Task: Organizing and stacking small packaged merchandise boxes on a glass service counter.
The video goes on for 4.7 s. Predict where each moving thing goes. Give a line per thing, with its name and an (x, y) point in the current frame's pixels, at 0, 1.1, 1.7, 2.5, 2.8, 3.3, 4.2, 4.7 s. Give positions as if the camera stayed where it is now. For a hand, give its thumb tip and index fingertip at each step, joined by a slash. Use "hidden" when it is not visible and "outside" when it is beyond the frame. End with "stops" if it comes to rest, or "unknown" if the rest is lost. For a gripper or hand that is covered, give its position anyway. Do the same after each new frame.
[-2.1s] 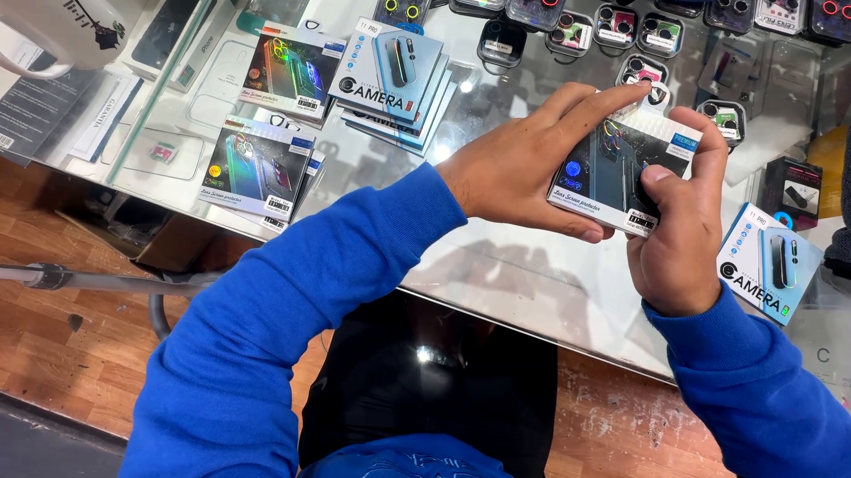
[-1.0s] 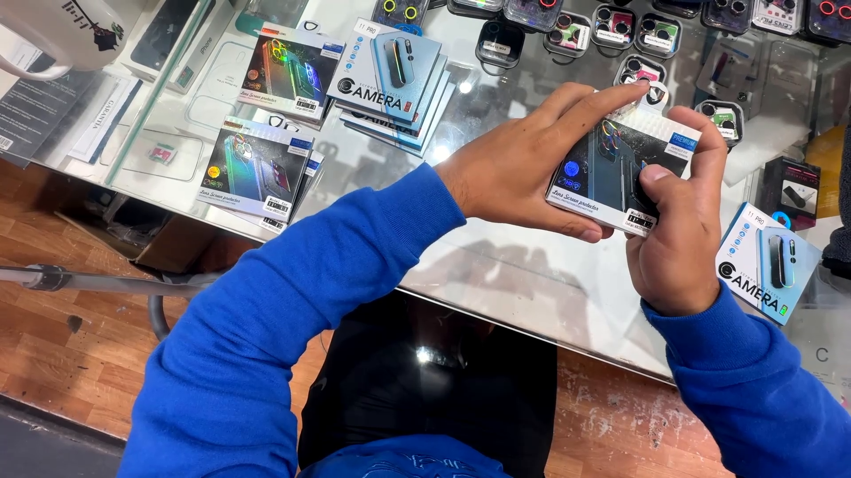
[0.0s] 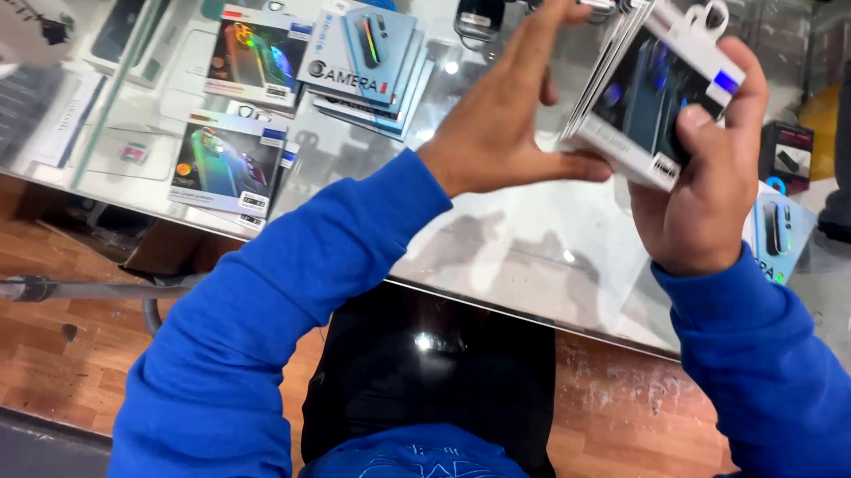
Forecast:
stack of lens protector boxes: (654, 96) (605, 113) (620, 163) (625, 162) (624, 165) (642, 167) (622, 174) (625, 183)
left hand: (614, 185)/outside (619, 202)/(626, 31) (618, 216)/(658, 89) (619, 210)/(663, 103) (622, 213)/(666, 101) (620, 212)/(673, 96) (619, 215)/(669, 113) (611, 218)/(672, 122)
right hand: (687, 118)/(719, 50) (609, 122)/(606, 62) (619, 176)/(664, 41) (625, 177)/(641, 47) (632, 177)/(617, 78) (666, 181)/(629, 88) (629, 186)/(626, 52) (640, 192)/(652, 43)

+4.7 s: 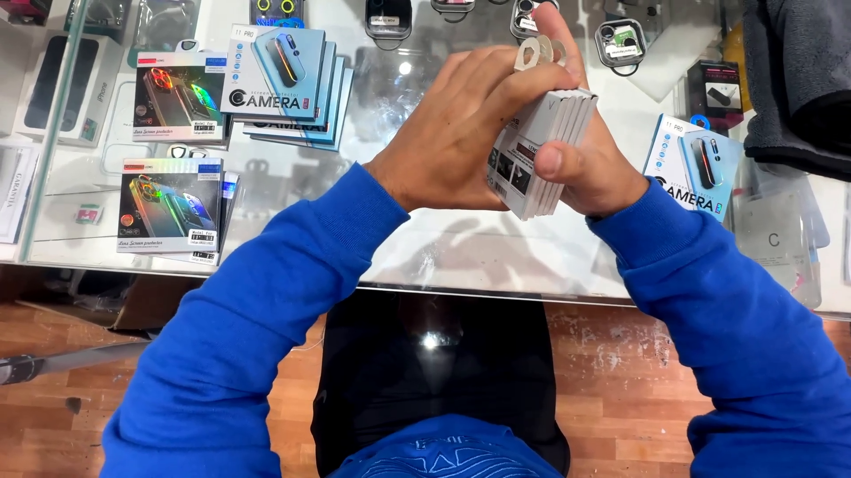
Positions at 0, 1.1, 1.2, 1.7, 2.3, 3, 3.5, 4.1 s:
stack of lens protector boxes: (541, 146) (502, 87) (505, 89) (558, 61) (509, 112) (513, 88) (534, 67) (499, 78)
left hand: (544, 181)/(565, 79) (494, 132)/(509, 18) (494, 129)/(520, 19) (518, 144)/outside (535, 238)/(506, 21) (502, 104)/(528, 24) (549, 119)/outside (537, 202)/outside
right hand: (541, 151)/(540, 8) (512, 115)/(534, 20) (506, 107)/(534, 29) (596, 60)/(586, 10) (540, 123)/(531, 22) (496, 112)/(541, 27) (559, 69)/outside (539, 106)/outside

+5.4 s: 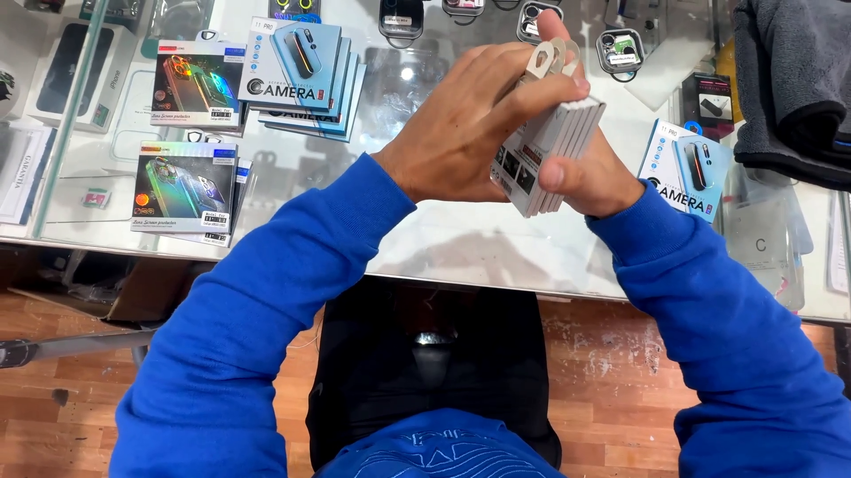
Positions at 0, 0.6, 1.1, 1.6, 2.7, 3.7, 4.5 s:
stack of lens protector boxes: (545, 149) (543, 157) (565, 88) (536, 107) (523, 113) (535, 101) (534, 110)
left hand: (557, 184)/(577, 92) (562, 180)/(580, 104) (529, 244)/(542, 37) (534, 133)/(539, 77) (522, 114)/(526, 87) (536, 139)/(528, 25) (550, 190)/(541, 41)
right hand: (552, 166)/(537, 26) (541, 181)/(541, 30) (521, 162)/outside (486, 181)/(594, 14) (480, 186)/(559, 29) (485, 151)/(588, 9) (481, 181)/(596, 13)

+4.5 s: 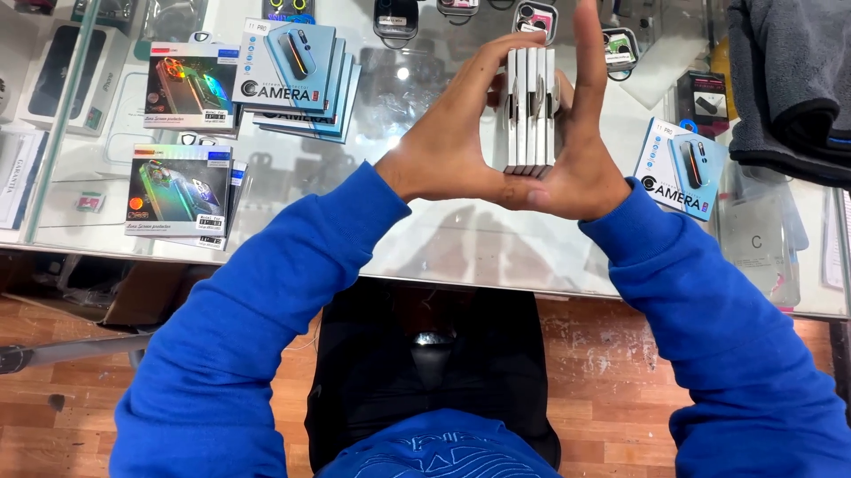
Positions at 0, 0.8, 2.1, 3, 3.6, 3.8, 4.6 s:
stack of lens protector boxes: (531, 110) (528, 98) (493, 154) (493, 144) (498, 145) (505, 139) (511, 142)
left hand: (547, 191)/(537, 42) (545, 188)/(533, 17) (517, 154)/(504, 23) (523, 154)/(521, 41) (523, 153)/(519, 34) (514, 156)/(520, 32) (530, 171)/(527, 24)
right hand: (479, 182)/(591, 13) (480, 186)/(594, 12) (472, 177)/(503, 90) (460, 188)/(508, 79) (472, 177)/(513, 77) (473, 173)/(523, 71) (473, 189)/(540, 55)

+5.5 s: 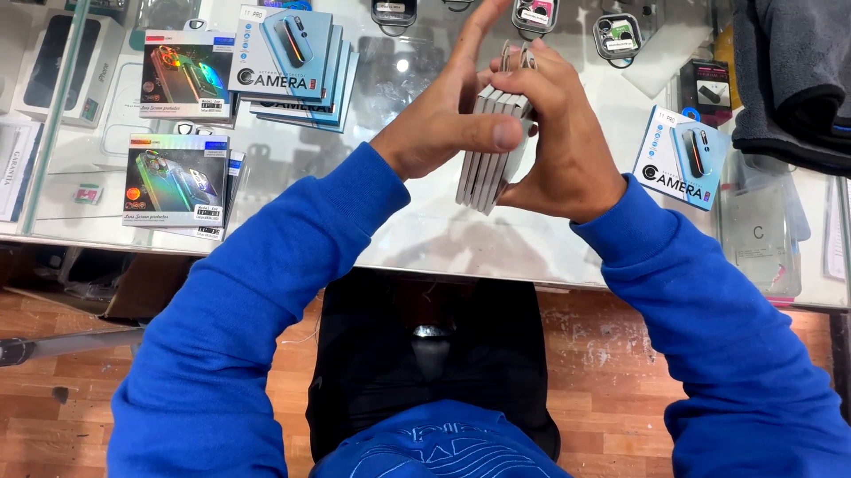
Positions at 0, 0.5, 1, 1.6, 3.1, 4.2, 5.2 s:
stack of lens protector boxes: (492, 146) (497, 144) (538, 107) (497, 141) (544, 101) (497, 145) (508, 142)
left hand: (518, 133)/outside (526, 138)/outside (534, 177)/(535, 13) (515, 117)/outside (534, 160)/(538, 17) (521, 125)/outside (531, 167)/(533, 8)
right hand: (465, 176)/(502, 81) (467, 168)/(514, 74) (483, 132)/(558, 47) (466, 174)/(509, 75) (489, 130)/(562, 36) (469, 170)/(509, 77) (470, 160)/(526, 76)

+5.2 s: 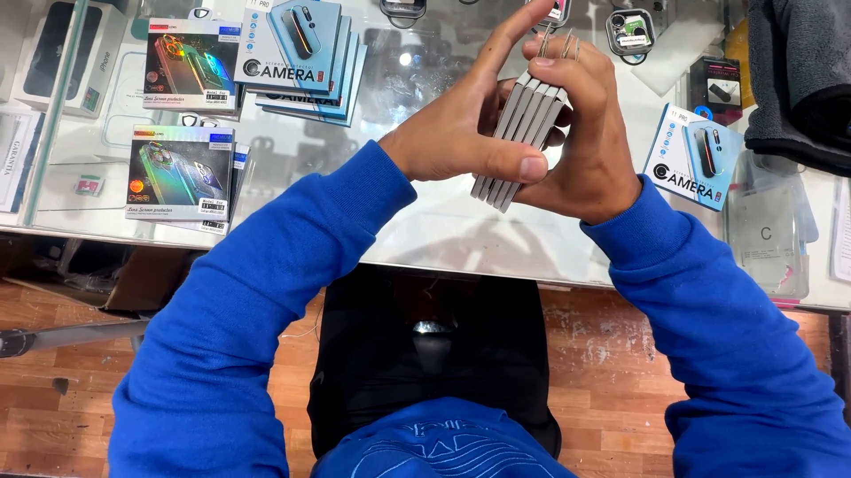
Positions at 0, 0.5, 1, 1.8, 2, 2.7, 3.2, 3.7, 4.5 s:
stack of lens protector boxes: (519, 139) (558, 102) (554, 110) (509, 145) (506, 148) (508, 145) (508, 149) (515, 86) (536, 80)
left hand: (543, 166)/(546, 2) (543, 179)/(548, 16) (546, 185)/(551, 14) (535, 122)/outside (534, 126)/outside (536, 141)/outside (539, 145)/outside (548, 133)/outside (564, 172)/outside
right hand: (478, 157)/(539, 71) (492, 143)/(585, 31) (488, 146)/(581, 40) (479, 171)/(521, 78) (473, 172)/(522, 77) (477, 167)/(521, 77) (473, 170)/(519, 75) (520, 189)/outside (482, 184)/outside

